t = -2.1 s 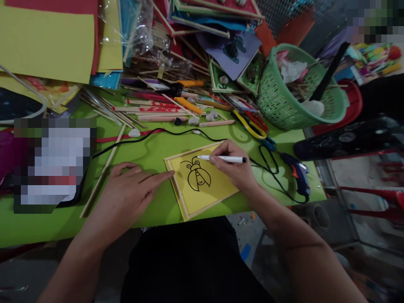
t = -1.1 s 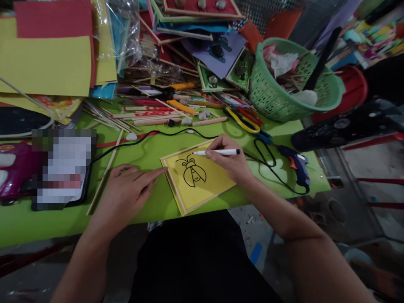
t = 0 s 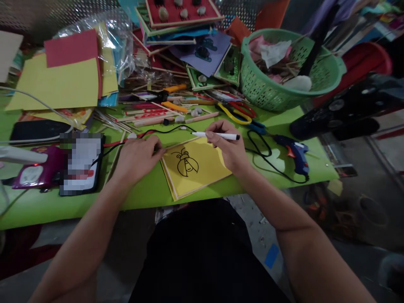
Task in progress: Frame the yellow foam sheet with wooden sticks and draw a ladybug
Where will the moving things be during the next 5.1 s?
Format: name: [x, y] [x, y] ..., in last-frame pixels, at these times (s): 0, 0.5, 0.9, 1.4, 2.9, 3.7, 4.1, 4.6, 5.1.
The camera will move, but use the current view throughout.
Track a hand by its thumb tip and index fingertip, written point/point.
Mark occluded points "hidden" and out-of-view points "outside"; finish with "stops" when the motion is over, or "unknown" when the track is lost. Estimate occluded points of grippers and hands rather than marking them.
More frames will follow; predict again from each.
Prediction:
white marker with black tip: [217, 136] [221, 133] [217, 133] [207, 140] [204, 146] stops
stick-framed yellow foam sheet with ladybug drawing: [196, 167] [198, 159] stops
left hand: [162, 148]/[158, 150] [168, 139]/[163, 140] [166, 135]/[163, 138] [167, 140]/[166, 140] [165, 141]/[165, 144] stops
right hand: [205, 132]/[208, 134] [212, 129]/[213, 131] [211, 130]/[211, 132] [199, 142]/[201, 139] [194, 150]/[197, 147] stops

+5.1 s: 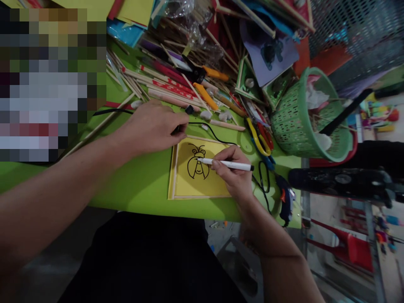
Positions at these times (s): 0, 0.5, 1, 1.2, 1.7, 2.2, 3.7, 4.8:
right hand: [210, 161]/[217, 162] [208, 164]/[214, 165] [208, 162]/[215, 163] [207, 163]/[215, 163] [208, 162]/[215, 162] [210, 162]/[216, 163] [208, 165]/[215, 165] [206, 169]/[213, 169]

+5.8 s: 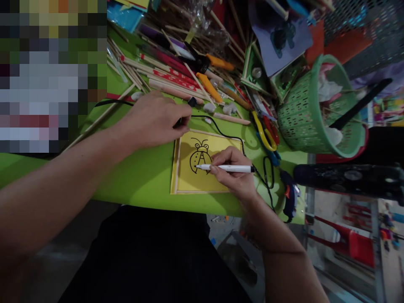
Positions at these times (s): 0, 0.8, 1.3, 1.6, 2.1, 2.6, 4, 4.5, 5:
white marker with black tip: [225, 168] [232, 163] [230, 162] [230, 162] [227, 163] [227, 164] [234, 161] stops
right hand: [208, 168]/[216, 167] [216, 159]/[222, 160] [214, 159]/[221, 161] [213, 158]/[221, 160] [210, 161]/[218, 161] [210, 162]/[218, 162] [218, 157]/[224, 159] stops

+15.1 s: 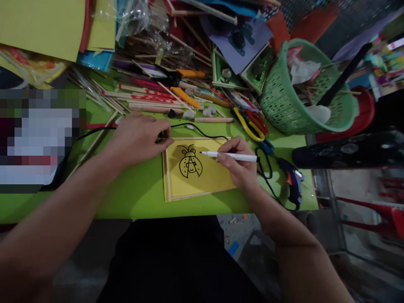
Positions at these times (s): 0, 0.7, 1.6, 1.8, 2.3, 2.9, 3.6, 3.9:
white marker with black tip: [229, 156] [230, 150] [211, 160] [211, 159] [211, 160] [206, 161] [205, 162] [201, 165]
right hand: [217, 154]/[221, 153] [221, 149]/[220, 144] [196, 160]/[207, 159] [198, 159]/[208, 159] [197, 159]/[207, 159] [192, 160]/[203, 160] [188, 163]/[201, 161] [187, 167]/[197, 164]

